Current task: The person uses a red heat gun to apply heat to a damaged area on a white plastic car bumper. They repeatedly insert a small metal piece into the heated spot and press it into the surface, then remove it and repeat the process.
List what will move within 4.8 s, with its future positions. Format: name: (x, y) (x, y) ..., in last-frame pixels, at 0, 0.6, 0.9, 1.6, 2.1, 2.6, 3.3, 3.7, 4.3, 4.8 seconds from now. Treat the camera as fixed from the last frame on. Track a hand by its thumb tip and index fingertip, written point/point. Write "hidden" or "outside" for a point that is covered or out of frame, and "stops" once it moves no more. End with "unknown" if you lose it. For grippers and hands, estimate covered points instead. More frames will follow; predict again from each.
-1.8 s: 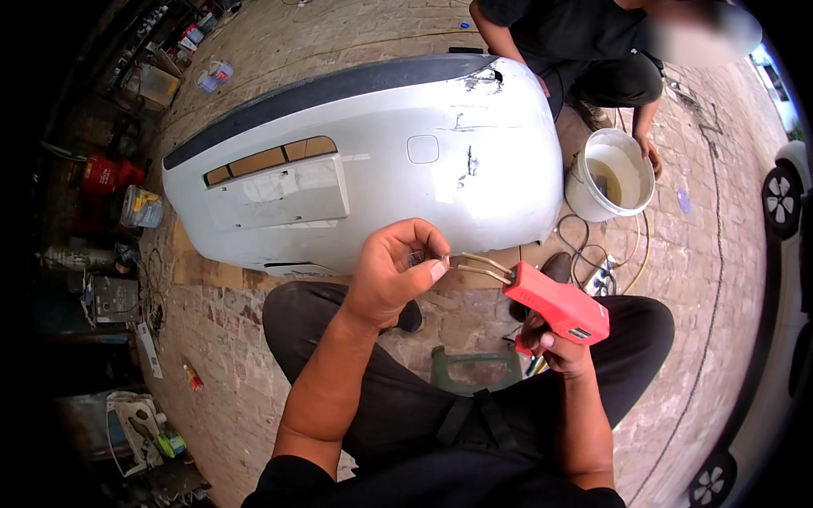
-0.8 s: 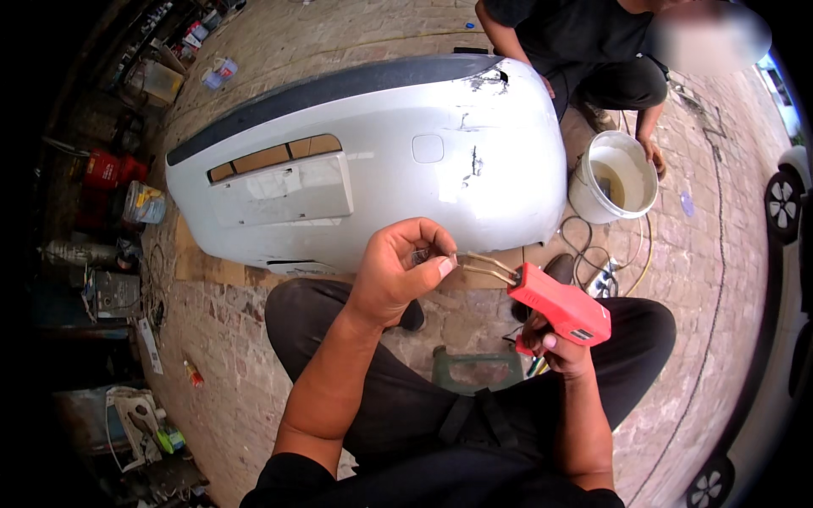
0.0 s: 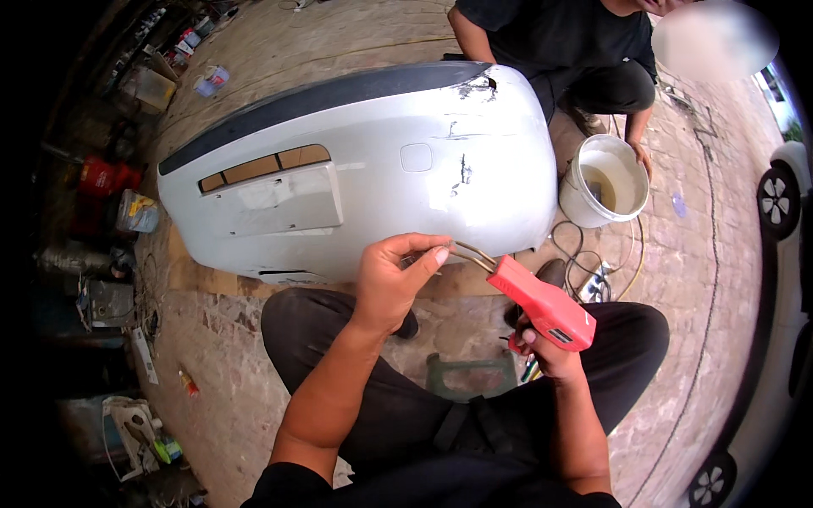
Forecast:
red hot stapler gun: (544, 305) (565, 268) (567, 262) (532, 235) (531, 208) (526, 204) (526, 193) (522, 188) stops
small metal staple: (450, 246) (476, 203) (480, 212) (468, 198) (465, 179) stops
left hand: (444, 253)/(449, 241) (469, 211)/(475, 201) (468, 211)/(474, 198) (474, 217)/(470, 207) (474, 205)/(467, 194) (462, 204)/(460, 198) (457, 208)/(460, 201) unknown
right hand: (524, 334)/(521, 313) (550, 296)/(548, 279) (546, 282)/(540, 271) (546, 238)/(544, 217) (547, 206)/(544, 192) (541, 202)/(541, 189) (541, 197)/(541, 184) (538, 191)/(538, 177) stops

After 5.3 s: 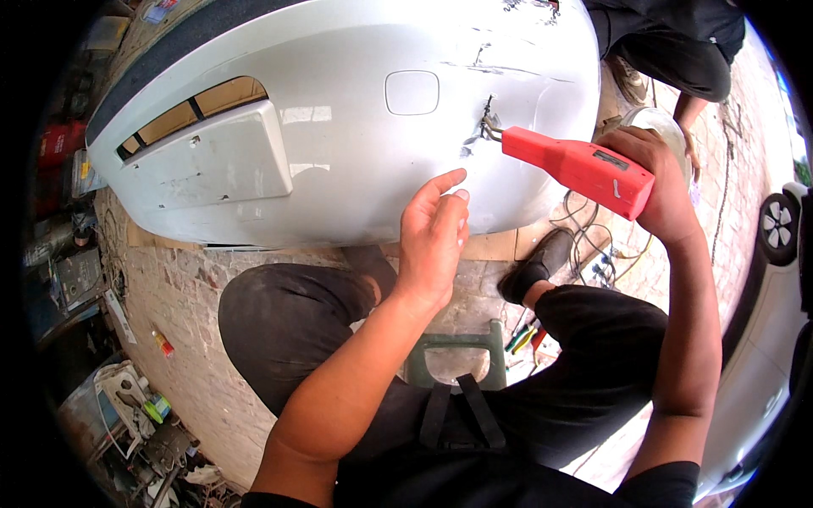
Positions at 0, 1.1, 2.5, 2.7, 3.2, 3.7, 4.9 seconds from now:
red hot stapler gun: (581, 168) (582, 161) (580, 161) (580, 160) (575, 157) (573, 156) (565, 152)
right hand: (600, 178)/(604, 155) (601, 177)/(603, 154) (603, 174)/(600, 151) (604, 173)/(601, 150) (602, 174)/(599, 149) (602, 172)/(589, 141) (598, 166)/(584, 142)

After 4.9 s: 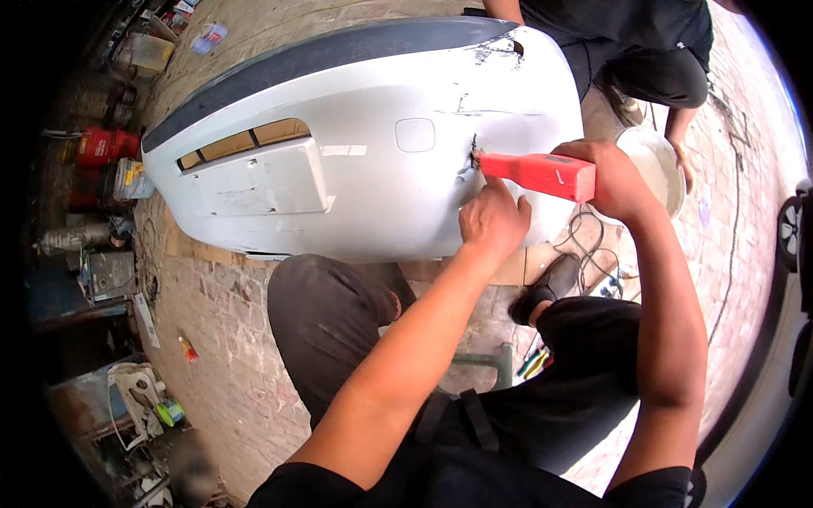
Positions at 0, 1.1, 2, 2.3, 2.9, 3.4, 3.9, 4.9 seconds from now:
red hot stapler gun: (539, 173) (535, 174) (536, 174) (535, 175) (526, 174) (543, 174) (542, 175) (566, 177)
left hand: (521, 202)/(481, 176) (465, 165)/(445, 172) (420, 193)/(458, 161) (421, 187)/(463, 159) (475, 247)/(460, 245) (469, 245)/(456, 237) (446, 233)/(443, 229) (463, 226)/(458, 196)
right hand: (568, 181)/(554, 163) (569, 181)/(554, 164) (572, 184)/(555, 163) (567, 183)/(554, 165) (559, 177)/(550, 166) (574, 176)/(554, 158) (572, 179)/(552, 160) (593, 192)/(580, 168)

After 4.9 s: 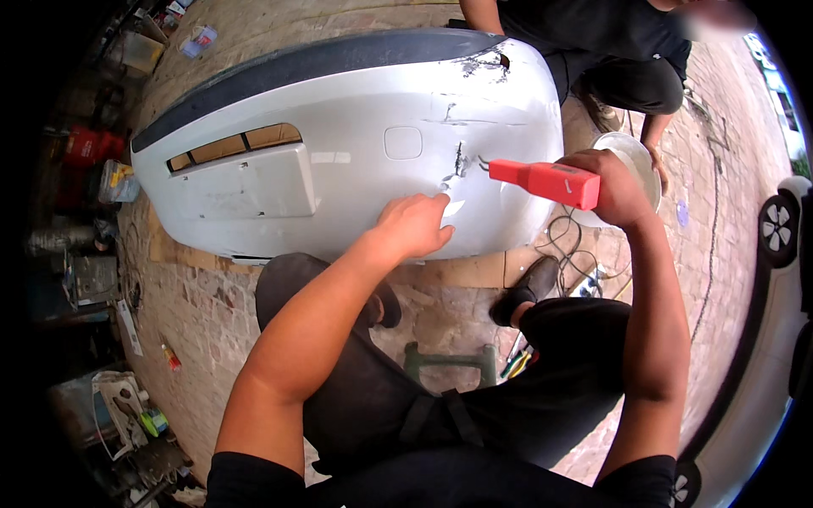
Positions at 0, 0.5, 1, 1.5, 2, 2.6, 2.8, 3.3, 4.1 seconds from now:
red hot stapler gun: (546, 180) (523, 185) (518, 182) (544, 189) (550, 196) (578, 181) (556, 261) (511, 272) (560, 271)
bunch of spare metal staples: hidden hidden hidden hidden hidden (447, 255) (450, 289) (459, 299) (485, 320)
left hand: (448, 228)/(442, 200) (446, 214)/(447, 170) (444, 213)/(448, 169) (419, 188)/(446, 163) (417, 188)/(442, 165) (410, 223)/(467, 206) (446, 285)/(474, 237) (452, 300)/(471, 261) (472, 292)/(496, 285)
right hand: (572, 194)/(559, 172) (553, 188)/(538, 171) (549, 186)/(535, 171) (576, 199)/(560, 178) (583, 210)/(570, 189) (562, 225)/(562, 210) (510, 306)/(521, 275) (460, 309)/(477, 280) (520, 310)/(523, 280)

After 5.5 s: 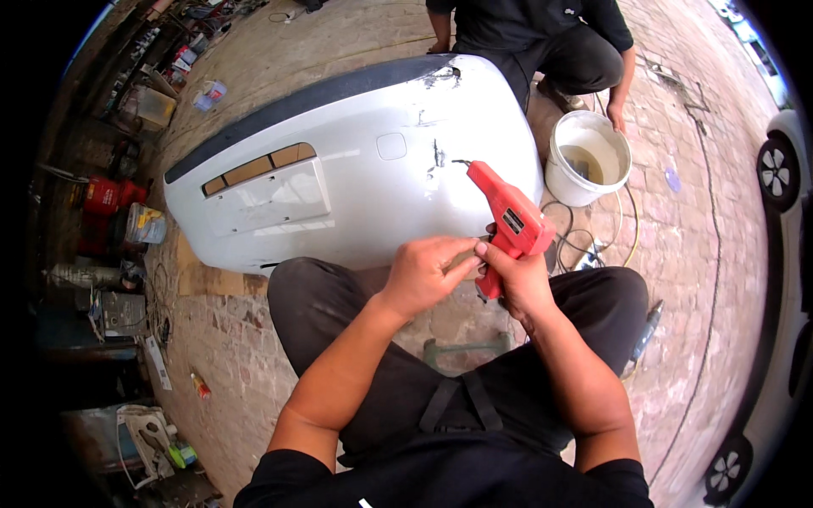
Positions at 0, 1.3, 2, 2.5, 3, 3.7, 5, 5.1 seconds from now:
red hot stapler gun: (511, 211) (506, 260) (508, 261) (509, 257) (514, 253) (523, 253) (544, 242) (552, 237)
small metal staple: (481, 241) hidden (400, 207) (404, 195) (413, 207) (414, 187) (433, 186) (434, 188)
right hand: (479, 246)/(488, 232) (483, 297)/(485, 280) (489, 297)/(482, 269) (488, 293)/(484, 269) (498, 290)/(498, 271) (497, 280)/(497, 262) (520, 265)/(514, 243) (528, 262)/(521, 241)

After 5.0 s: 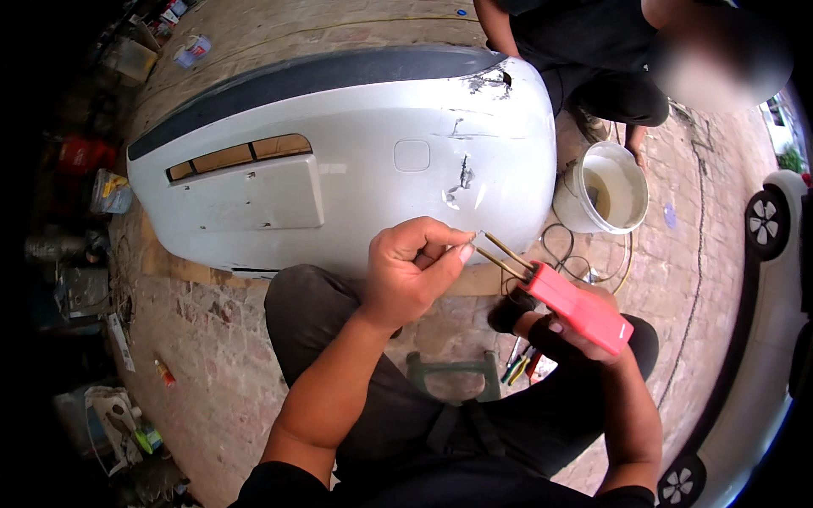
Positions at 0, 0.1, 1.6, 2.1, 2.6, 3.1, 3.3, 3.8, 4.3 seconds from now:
red hot stapler gun: (578, 309) (588, 306) (585, 305) (571, 240) (549, 192) (554, 193) (552, 194) (546, 192) (544, 191)
small metal staple: (478, 236) (481, 242) (482, 245) (486, 187) (470, 159) (476, 160) (472, 161) (467, 160) (465, 160)
left hand: (461, 250)/(465, 242) (462, 257)/(463, 253) (466, 256)/(466, 254) (452, 233)/(468, 222) (487, 287)/(504, 284) (478, 290)/(499, 288) (477, 291)/(498, 290) (481, 295)/(501, 296) (482, 297)/(501, 298)
right hand: (550, 329)/(546, 302) (560, 329)/(554, 301) (554, 328)/(555, 320) (578, 254)/(577, 229) (560, 200)/(557, 179) (564, 199)/(564, 179) (561, 200)/(561, 180) stops

